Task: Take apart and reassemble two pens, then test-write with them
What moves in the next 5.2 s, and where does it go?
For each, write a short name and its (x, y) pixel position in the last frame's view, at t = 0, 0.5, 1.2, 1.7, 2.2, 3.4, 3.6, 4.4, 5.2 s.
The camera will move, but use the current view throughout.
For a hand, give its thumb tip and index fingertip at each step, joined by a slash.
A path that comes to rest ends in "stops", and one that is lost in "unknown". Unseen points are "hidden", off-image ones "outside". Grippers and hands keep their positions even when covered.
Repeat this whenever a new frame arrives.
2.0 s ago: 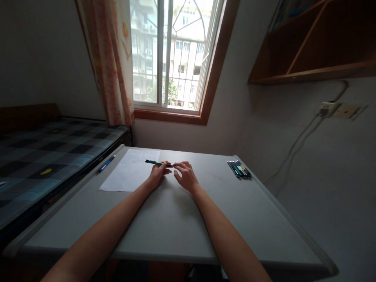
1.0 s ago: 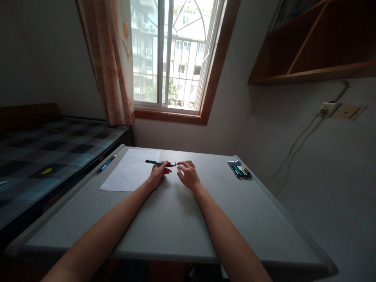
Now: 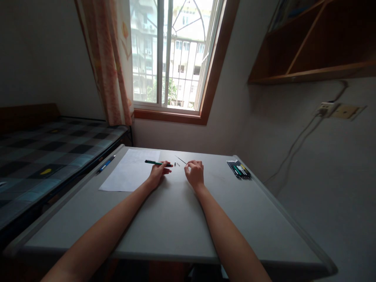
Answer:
right hand: (188, 166)/(185, 168) (189, 168)/(187, 168) (187, 172)/(186, 171) (183, 172)/(182, 169) (182, 172)/(181, 169) (177, 175)/(179, 168) (177, 175)/(180, 167) (180, 168)/(177, 163) (176, 173)/(174, 176)

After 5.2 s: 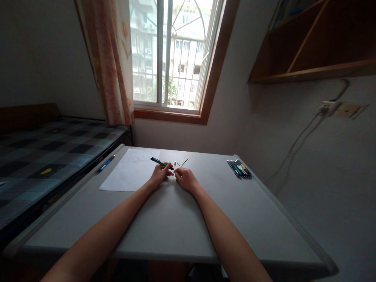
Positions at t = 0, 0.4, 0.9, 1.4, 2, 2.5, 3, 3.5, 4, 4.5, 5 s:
green pen barrel: (160, 163) (163, 161) (164, 161) (163, 162) (170, 164) (164, 163) (161, 162) (159, 162) (159, 161) (160, 162) (157, 161)
black pen grip: (171, 169) hidden hidden hidden hidden hidden (170, 170) (169, 169) (170, 168) (172, 165) (178, 162)
left hand: (172, 164)/(172, 167) (172, 164)/(174, 170) (172, 164)/(175, 170) (172, 164)/(175, 169) (175, 169)/(176, 176) (171, 165)/(174, 170) (169, 162)/(173, 168) (166, 160)/(172, 166) (168, 160)/(173, 165) (165, 160)/(168, 162) (158, 158)/(162, 161)
right hand: (176, 173)/(174, 176) (176, 173)/(175, 176) (176, 171)/(175, 174) (175, 171)/(176, 176) (178, 169)/(178, 175) (177, 171)/(177, 174) (167, 187)/(172, 184) (170, 179)/(170, 176) (170, 175)/(167, 170) (175, 171)/(172, 170) (182, 167)/(180, 166)

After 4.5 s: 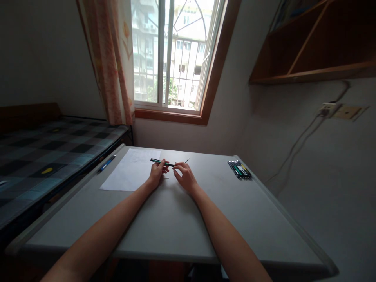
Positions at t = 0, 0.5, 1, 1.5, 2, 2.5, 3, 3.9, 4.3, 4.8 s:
black pen grip: (172, 165) (179, 162) (188, 164) stops
right hand: (175, 171)/(172, 170) (182, 167)/(180, 166) (189, 168)/(188, 162) (189, 169)/(188, 162) (187, 168)/(186, 162) (185, 171)/(184, 160) (187, 168)/(186, 159) (169, 181)/(165, 180) (170, 179)/(166, 179) (173, 176)/(171, 177)

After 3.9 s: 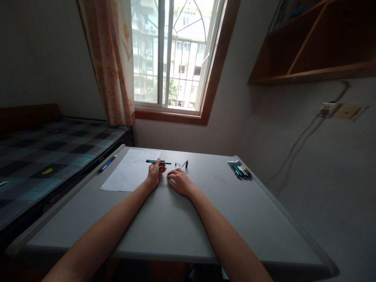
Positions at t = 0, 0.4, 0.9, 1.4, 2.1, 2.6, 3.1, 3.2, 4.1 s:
small pen spring: (167, 179) (168, 179) (171, 177) (175, 169) (193, 166) (192, 169) (193, 170) (192, 170) (191, 167)
right hand: (169, 181)/(165, 180) (170, 179)/(166, 179) (173, 176)/(171, 177) (178, 170)/(175, 170) (194, 166)/(191, 165) (208, 164)/(205, 161) (194, 170)/(192, 171) (194, 170)/(192, 170) (191, 168)/(190, 168)

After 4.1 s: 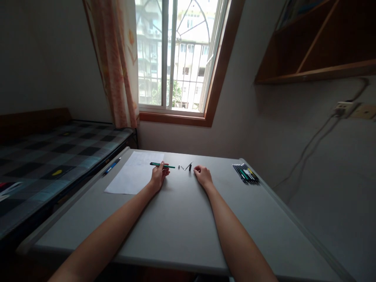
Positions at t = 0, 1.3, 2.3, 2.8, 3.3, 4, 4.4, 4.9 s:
green pen barrel: (163, 165) (166, 167) (188, 161) (203, 167) stops
left hand: (164, 162)/(168, 165) (170, 165)/(171, 167) (180, 174)/(179, 175) (180, 180)/(181, 177) (181, 182)/(179, 175) stops
right hand: (195, 171)/(194, 171) (196, 168)/(195, 161) (192, 168)/(190, 165) (207, 173)/(205, 172) (206, 173)/(204, 172) (202, 174)/(211, 172) (202, 174)/(211, 170) (202, 174)/(216, 172)

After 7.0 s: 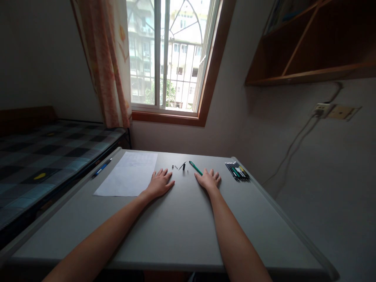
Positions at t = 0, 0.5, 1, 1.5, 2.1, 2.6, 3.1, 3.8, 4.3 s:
green pen barrel: (196, 168) (196, 168) (196, 168) (196, 168) (197, 163) (173, 166) (169, 166) stops
left hand: (174, 181)/(172, 174) (174, 182)/(172, 174) (174, 182)/(173, 174) (174, 182)/(173, 174) (174, 182)/(172, 174) (169, 170)/(164, 158) (168, 167)/(166, 166) stops
right hand: (196, 173)/(206, 170) (196, 173)/(205, 170) (201, 173)/(204, 173) (201, 173)/(203, 174) (204, 169)/(204, 170) (184, 168)/(183, 167) (188, 168)/(186, 163) (189, 173)/(186, 168) (193, 168)/(190, 167)

